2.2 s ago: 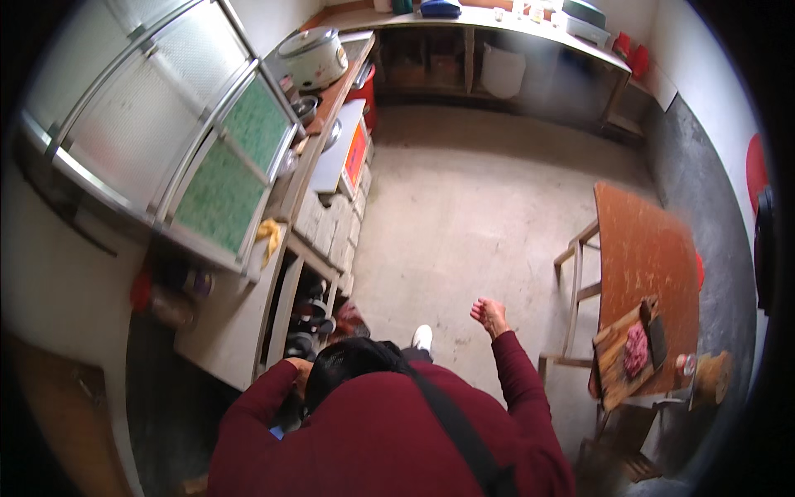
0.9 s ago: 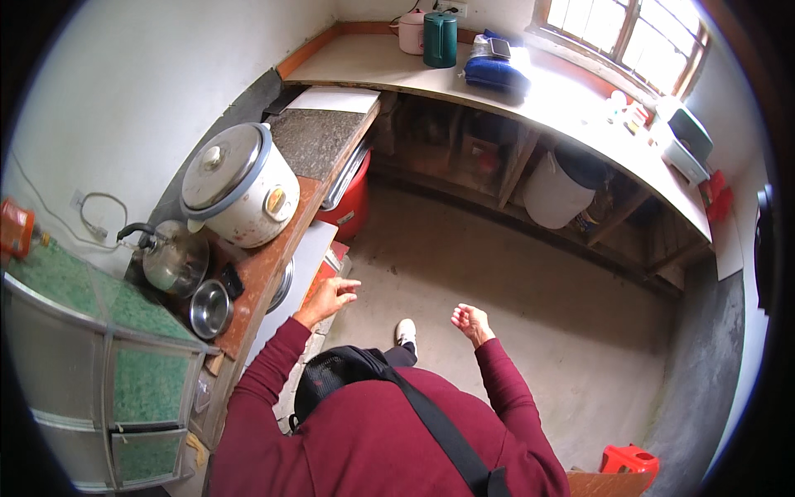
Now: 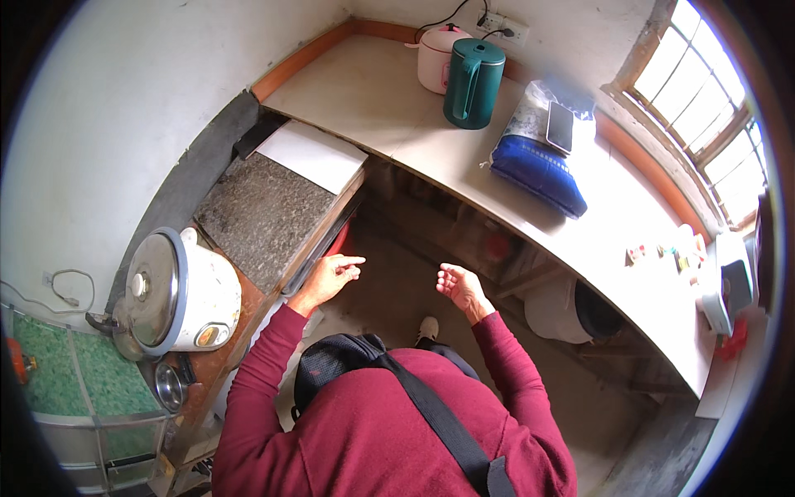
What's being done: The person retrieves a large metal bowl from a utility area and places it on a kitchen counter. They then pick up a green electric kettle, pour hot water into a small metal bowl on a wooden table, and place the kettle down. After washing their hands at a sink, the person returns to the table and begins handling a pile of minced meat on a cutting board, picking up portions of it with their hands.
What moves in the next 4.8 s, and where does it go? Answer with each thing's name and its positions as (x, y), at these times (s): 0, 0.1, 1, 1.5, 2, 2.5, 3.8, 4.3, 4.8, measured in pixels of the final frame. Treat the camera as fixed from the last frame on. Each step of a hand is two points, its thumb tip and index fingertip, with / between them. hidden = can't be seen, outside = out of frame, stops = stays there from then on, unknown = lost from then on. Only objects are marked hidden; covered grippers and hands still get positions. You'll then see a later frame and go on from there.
left hand: (357, 270)/(362, 260) (369, 256)/(375, 248) (418, 139)/(423, 134) (423, 137)/(428, 130) (419, 147)/(423, 139) (417, 213)/(416, 206) (354, 474)/(339, 461) (308, 496)/(304, 490) outside
right hand: (450, 266)/(443, 266) (453, 251)/(446, 251) (453, 145)/(447, 147) unknown

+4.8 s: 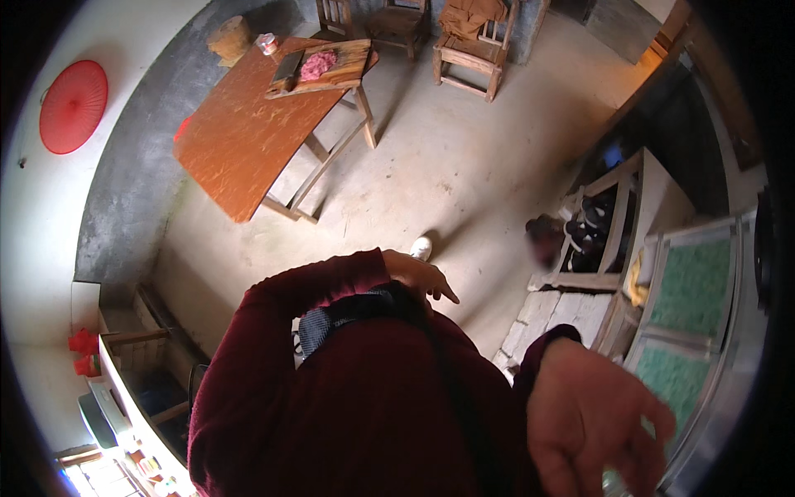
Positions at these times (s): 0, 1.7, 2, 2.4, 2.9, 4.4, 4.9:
left hand: (430, 316)/(460, 300) (601, 24)/(609, 31) (614, 18)/(618, 22) (623, 14)/(627, 17) (652, 28)/(656, 34) (735, 120)/(737, 128) unknown

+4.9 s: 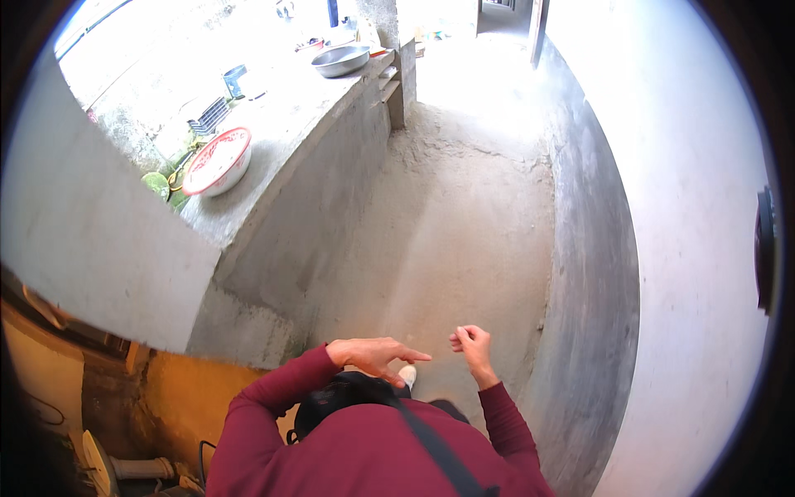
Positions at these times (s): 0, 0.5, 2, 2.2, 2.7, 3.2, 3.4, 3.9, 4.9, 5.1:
left hand: (401, 388)/(432, 361) (489, 181)/(505, 172) (477, 22)/(478, 23) (461, 12)/(461, 12) (429, 3)/(426, 3) (394, 7)/(394, 9) (382, 6)/(383, 9) (357, 5)/(358, 6) (326, 22)/(326, 23) (324, 23)/(325, 24)
right hand: (460, 328)/(456, 333) (528, 197)/(525, 201) (468, 37)/(467, 39) (462, 35)/(462, 37) (447, 30)/(447, 31) (392, 21)/(392, 23) (390, 24)/(390, 25) (363, 24)/(363, 25) (349, 47)/(352, 50) (351, 46)/(352, 49)

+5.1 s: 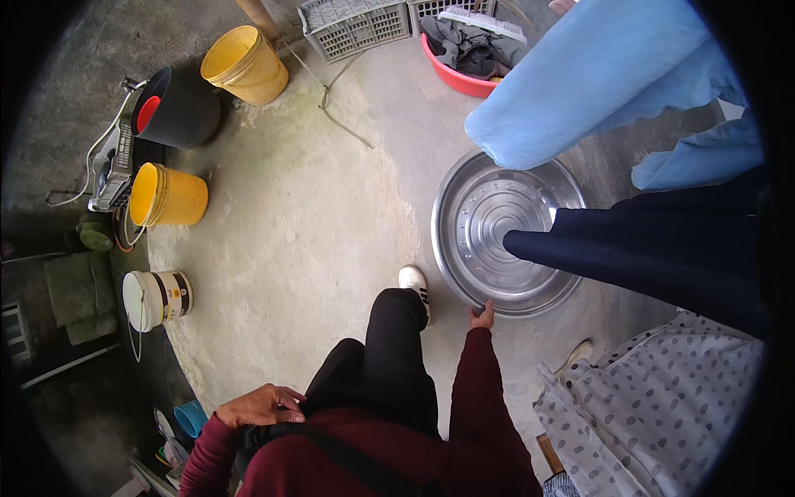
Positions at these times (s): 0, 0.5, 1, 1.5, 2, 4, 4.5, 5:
large steel bowl nested in a red basin: (508, 232) (517, 190) (337, 231) (193, 332) (221, 435) outside outside outside
left hand: (302, 419)/(302, 420) (279, 432)/(284, 431) (227, 306)/(230, 299) (205, 380)/(215, 381) (237, 448)/(242, 442) outside outside outside
right hand: (493, 298)/(489, 299) (539, 233)/(532, 232) (386, 269)/(386, 275) (246, 340)/(258, 336) (239, 381)/(260, 372) outside (300, 489)/(299, 487) outside

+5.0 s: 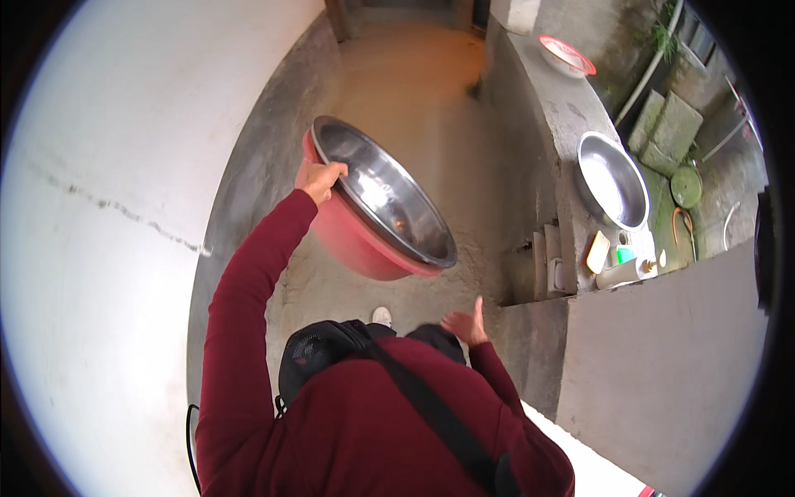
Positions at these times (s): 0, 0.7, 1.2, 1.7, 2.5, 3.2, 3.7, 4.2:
large steel bowl nested in a red basin: (378, 200) (379, 74) (387, 18) outside outside outside outside outside
left hand: (346, 174)/(335, 174) (353, 57)/(346, 48) (367, 7)/(360, 4) outside outside outside outside outside
right hand: (479, 301)/(454, 313) (407, 135)/(406, 135) (408, 57)/(406, 58) (421, 18)/(420, 19) outside outside outside outside

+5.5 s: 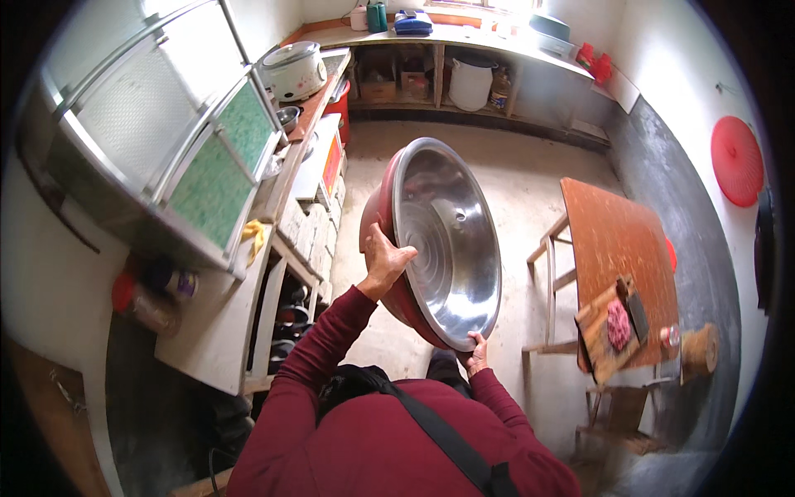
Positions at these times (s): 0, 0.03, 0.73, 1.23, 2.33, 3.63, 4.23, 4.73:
large steel bowl nested in a red basin: (435, 245) (437, 229) (400, 45) (360, 8) (320, 16) stops
left hand: (409, 246)/(382, 225) (412, 231)/(385, 211) (389, 45)/(372, 35) (345, 12)/(335, 11) (309, 31)/(304, 35) (312, 28)/(306, 43) stops
right hand: (471, 331)/(464, 327) (472, 318)/(465, 314) (443, 108)/(437, 109) (400, 28)/(397, 29) (351, 15)/(350, 17) (360, 10)/(358, 16) (367, 27)/(368, 28) (370, 37)/(371, 38)

